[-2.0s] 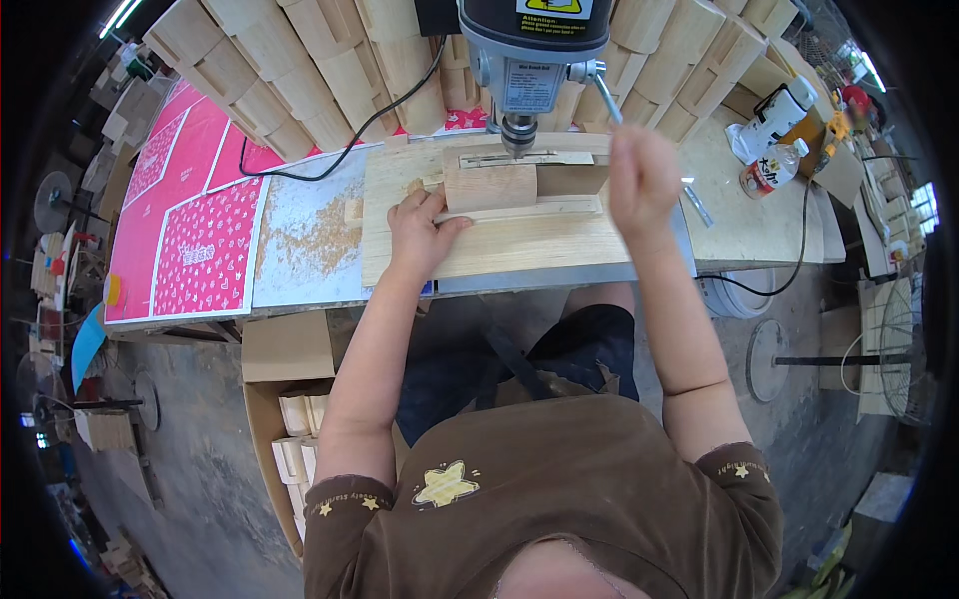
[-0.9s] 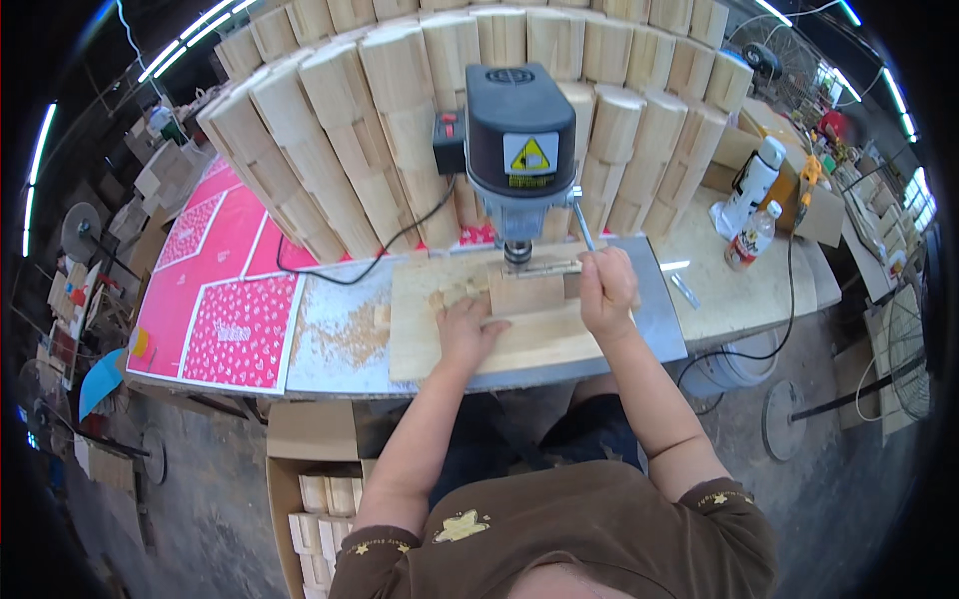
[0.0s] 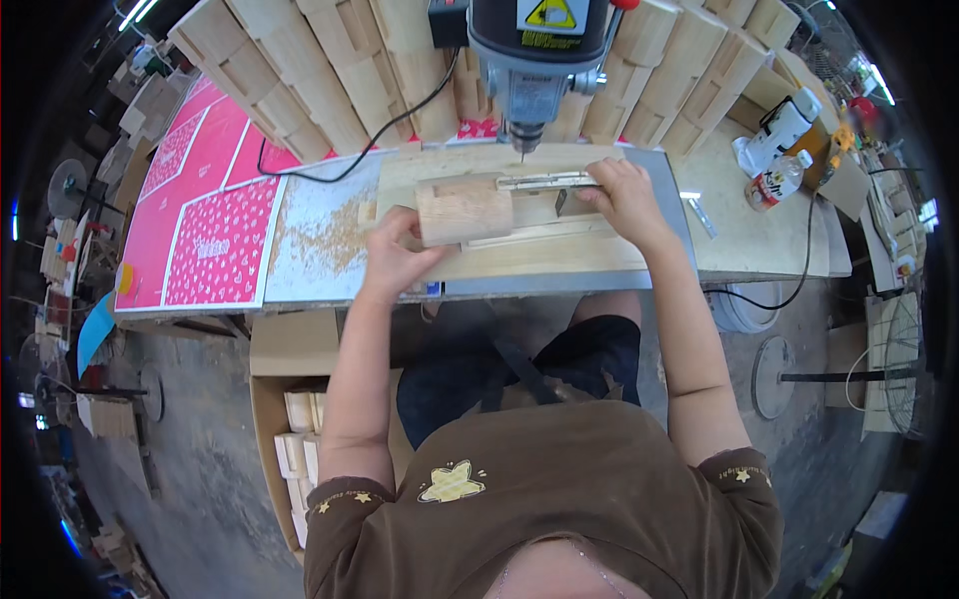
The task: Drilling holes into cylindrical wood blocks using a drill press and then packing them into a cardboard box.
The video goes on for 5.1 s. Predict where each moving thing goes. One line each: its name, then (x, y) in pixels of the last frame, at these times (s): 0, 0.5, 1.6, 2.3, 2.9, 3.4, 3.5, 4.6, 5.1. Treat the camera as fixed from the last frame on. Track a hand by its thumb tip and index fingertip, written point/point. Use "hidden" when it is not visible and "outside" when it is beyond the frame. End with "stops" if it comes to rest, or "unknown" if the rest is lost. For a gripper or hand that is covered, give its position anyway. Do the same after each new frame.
cylindrical wood block: (465, 208) (447, 242) (500, 190) (501, 191) (524, 188) (534, 189) (532, 189) (492, 214) (291, 347)
wooden drilling jig with metal guide: (551, 208) (538, 231) (550, 194) (555, 194) (576, 194) (584, 192) (579, 194) (560, 221) (555, 245)
drill press feed lever with red knob: (611, 33) hidden hidden (620, 110) (622, 47) (619, 116) (606, 123) hidden hidden
left hand: (438, 239)/(428, 221) (417, 217)/(422, 234) (473, 236)/(458, 198) (476, 236)/(463, 196) (492, 233)/(477, 194) (505, 233)/(491, 193) (504, 231)/(489, 192) (466, 249)/(448, 222) (267, 366)/(278, 358)
right hand: (583, 193)/(589, 177) (574, 217)/(582, 193) (589, 140)/(596, 114) (622, 140)/(621, 139) outside (614, 144)/(613, 154) (591, 160)/(591, 161) (597, 210)/(600, 186) (608, 231)/(607, 207)

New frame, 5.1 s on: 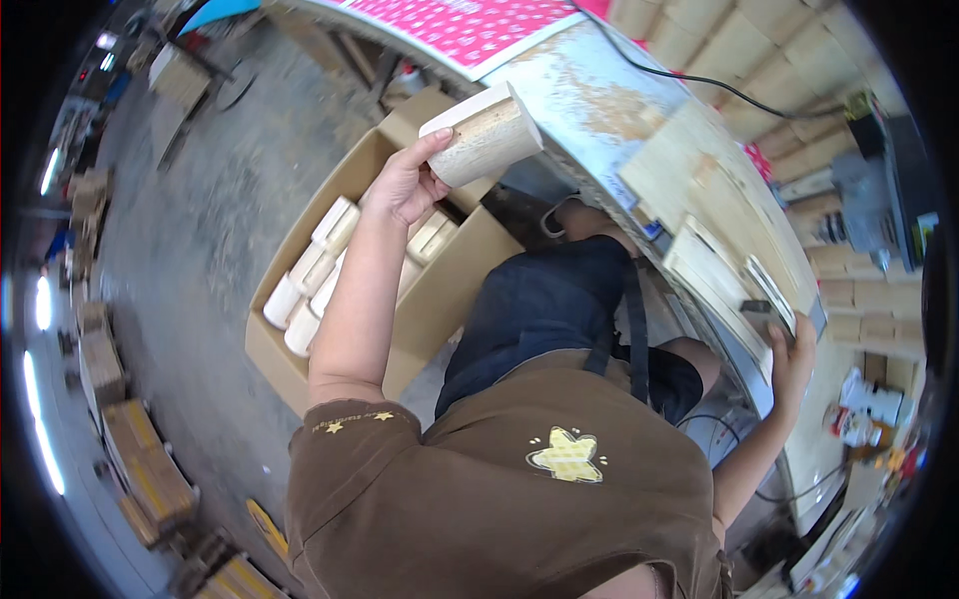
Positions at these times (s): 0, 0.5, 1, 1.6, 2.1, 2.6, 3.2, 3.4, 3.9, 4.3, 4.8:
cylindrical wood block: (482, 135) (423, 212) (430, 227) hidden hidden hidden hidden hidden hidden hidden hidden
cylindrical wood block: hidden hidden hidden hidden hidden (758, 239) (761, 279) (761, 269) (771, 233) (760, 218) (763, 219)
wooden drilling jig with metal guide: (737, 294) (745, 294) (733, 295) (727, 294) (723, 294) (732, 294) (753, 308) (766, 304) (780, 272) (766, 257) (768, 259)
drill press feed lever with red knob: hidden hidden hidden hidden (900, 260) hidden hidden hidden hidden hidden (869, 270)
left hand: (445, 128)/(453, 131) (411, 217)/(406, 232) (445, 198)/(424, 208) unknown
right hand: (777, 329)/(792, 314) (779, 324)/(796, 312) (762, 332)/(785, 322) (756, 331)/(781, 323) (754, 330)/(778, 320) (761, 323)/(783, 316) (758, 315)/(781, 306) (768, 314)/(792, 305) (783, 283)/(806, 270) (914, 281)/(922, 276) (884, 299)/(876, 300)

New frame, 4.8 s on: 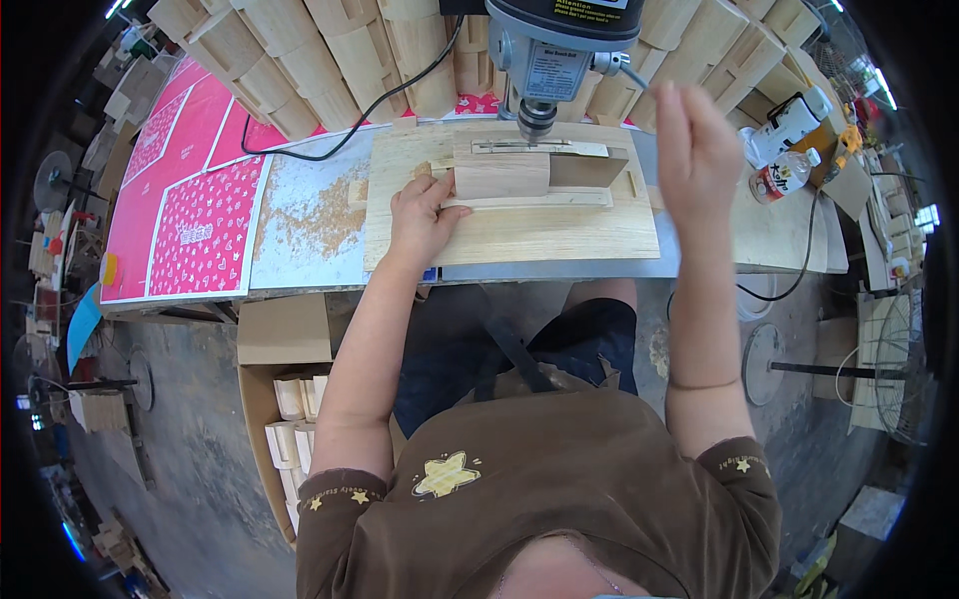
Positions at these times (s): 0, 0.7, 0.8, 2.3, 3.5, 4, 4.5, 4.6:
cylindrical wood block: (502, 168) (547, 167) (549, 166) (504, 180) (546, 190) (512, 167) stops
wooden drilling jig with metal guide: (559, 174) (599, 175) (600, 174) (571, 182) (598, 196) (566, 174) stops
drill press feed lever with red knob: (637, 79) hidden hidden hidden hidden hidden hidden (665, 41)
left hand: (465, 212)/(459, 174) (501, 208)/(495, 171) (503, 208)/(498, 171) (478, 211)/(462, 189) (521, 232)/(492, 186) (487, 212)/(469, 169) stops
right hand: (659, 95)/(658, 103) outside outside (600, 175)/(612, 160) (614, 197)/(619, 167) (587, 171)/(585, 131) outside outside

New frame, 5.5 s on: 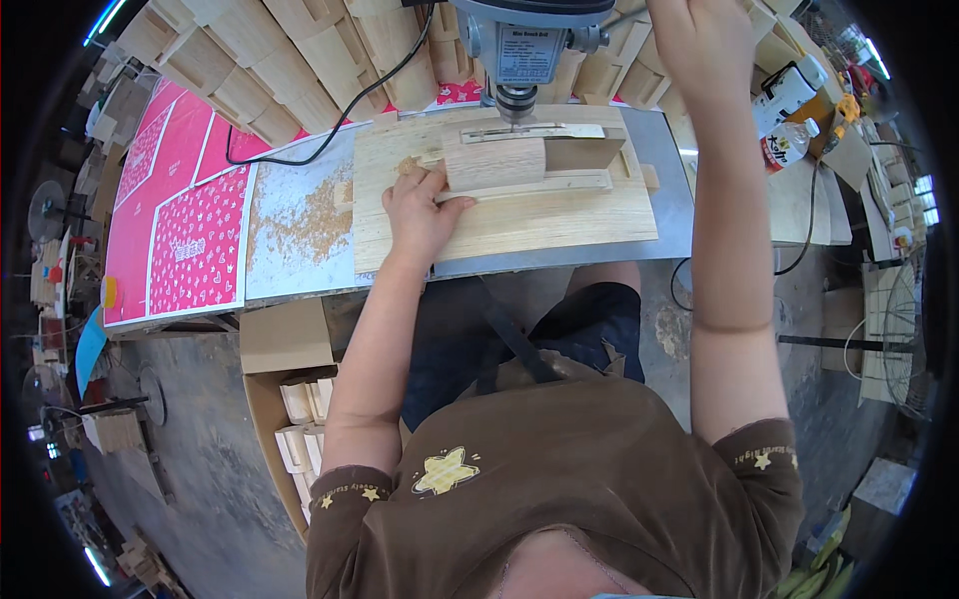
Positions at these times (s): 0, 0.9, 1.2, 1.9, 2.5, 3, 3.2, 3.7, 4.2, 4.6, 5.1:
cylindrical wood block: (494, 157) (532, 154) (535, 152) (431, 199) (502, 200) (522, 149) (503, 154) (495, 157) (503, 155) (521, 153) (535, 151)
wooden drilling jig with metal guide: (554, 157) (587, 158) (593, 157) (558, 192) (566, 204) (576, 154) (561, 157) (555, 159) (561, 159) (580, 158) (589, 156)
drill press feed lever with red knob: (629, 16) (622, 82) hidden hidden hidden hidden hidden (629, 4) (623, 81) (637, 3) (627, 79)
left hand: (471, 204)/(455, 163) (502, 199)/(487, 159) (512, 195)/(492, 156) (408, 226)/(393, 215) (467, 183)/(459, 208) (496, 199)/(475, 160) (473, 201)/(456, 164) (468, 202)/(453, 168) (470, 200)/(457, 168) (487, 197)/(475, 170) (500, 193)/(484, 170)
right hand: outside (619, 118)/(616, 120) outside (609, 173)/(613, 154) (591, 187)/(594, 166) (592, 156)/(593, 124) (578, 152)/(577, 117) outside (610, 122)/(605, 112) outside (619, 118)/(616, 118)

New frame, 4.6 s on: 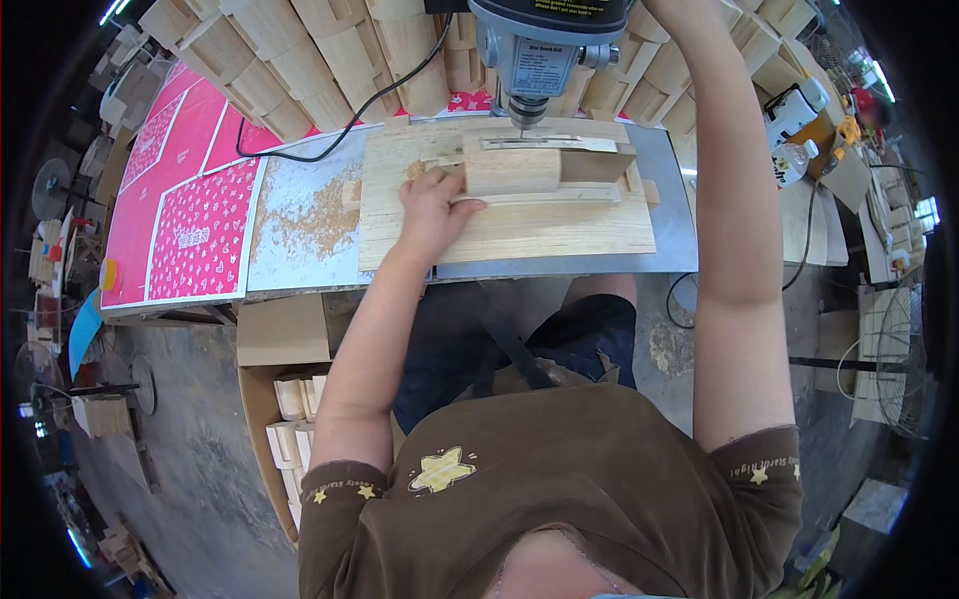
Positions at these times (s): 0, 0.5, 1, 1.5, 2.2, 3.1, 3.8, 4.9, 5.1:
cylindrical wood block: (512, 165) (526, 162) (523, 165) (476, 189) (294, 404) hidden hidden hidden hidden
cylindrical wood block: (217, 55) (217, 55) (217, 55) (217, 55) (217, 55) (217, 55) (147, 117) (495, 211) (514, 215)
wooden drilling jig with metal guide: (569, 169) (579, 167) (577, 167) (549, 199) (565, 196) (546, 224) (541, 234) (546, 223) (569, 218)
drill press feed lever with red knob: (626, 18) (614, 91) (622, 14) hidden hidden hidden hidden hidden hidden
left hand: (479, 207)/(468, 180) (491, 204)/(476, 181) (493, 206)/(479, 168) (441, 224)/(428, 199) (287, 420)/(299, 426) (189, 178)/(179, 183) (164, 125)/(144, 121) (472, 234)/(480, 164) (498, 237)/(463, 149)
right hand: outside (606, 130)/(604, 130) outside (599, 185)/(597, 166) (628, 188)/(623, 173) (615, 227)/(612, 208) (605, 233)/(608, 210) (585, 209)/(582, 187) (596, 203)/(594, 177)

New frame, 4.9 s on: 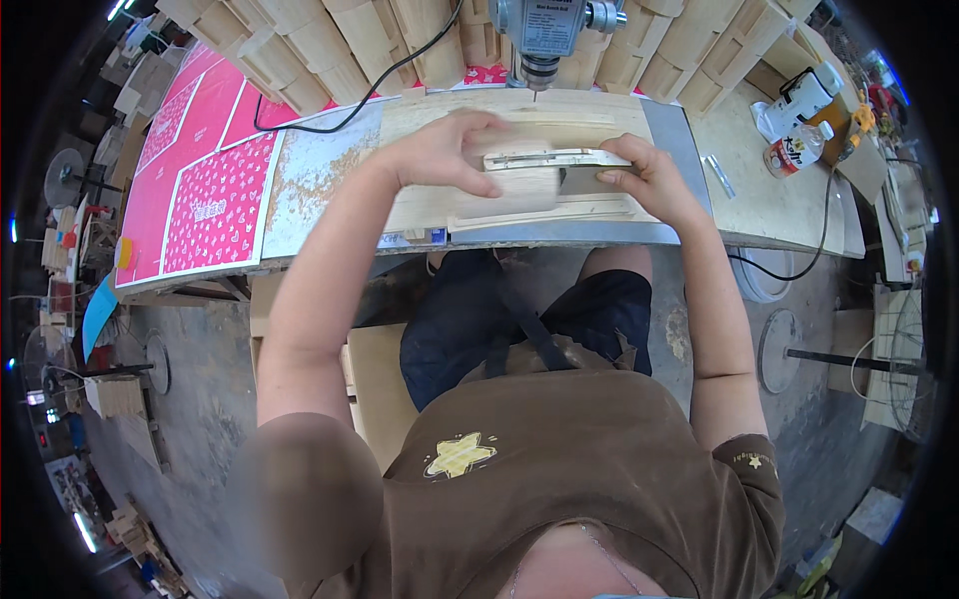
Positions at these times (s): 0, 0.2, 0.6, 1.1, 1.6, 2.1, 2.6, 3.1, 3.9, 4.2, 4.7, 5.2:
cylindrical wood block: (512, 172) (531, 177) (530, 126) (499, 135) (503, 134) (504, 134) (536, 134) (539, 137) (500, 149) (401, 167) (455, 177) (532, 156)
wooden drilling jig with metal guide: (563, 189) (587, 185) (584, 136) (557, 139) (561, 139) (562, 140) (592, 138) (589, 143) (571, 156) (556, 168) (553, 176) (588, 165)
drill press feed lever with red knob: hidden hidden hidden hidden (617, 31) (626, 35) (627, 16) (626, 55) outside outside hidden hidden
left hand: (488, 193)/(498, 128) (514, 199)/(481, 113) (507, 187)/(480, 144) (478, 180)/(464, 142) (471, 181)/(460, 142) (471, 182)/(460, 143) (509, 176)/(497, 139) (508, 177)/(494, 142) (475, 183)/(461, 165) (376, 172)/(378, 178) (420, 149)/(422, 174) (500, 158)/(483, 160)
right hand: (603, 176)/(600, 155) (614, 171)/(612, 145) (607, 133)/(610, 106) (662, 17)/outside (649, 43)/(645, 49) (643, 51)/(643, 58) outside/(657, 5) (618, 94)/(620, 88) (594, 146)/(609, 128) (590, 161)/(604, 135) (590, 168)/(603, 143) (593, 169)/(598, 138)

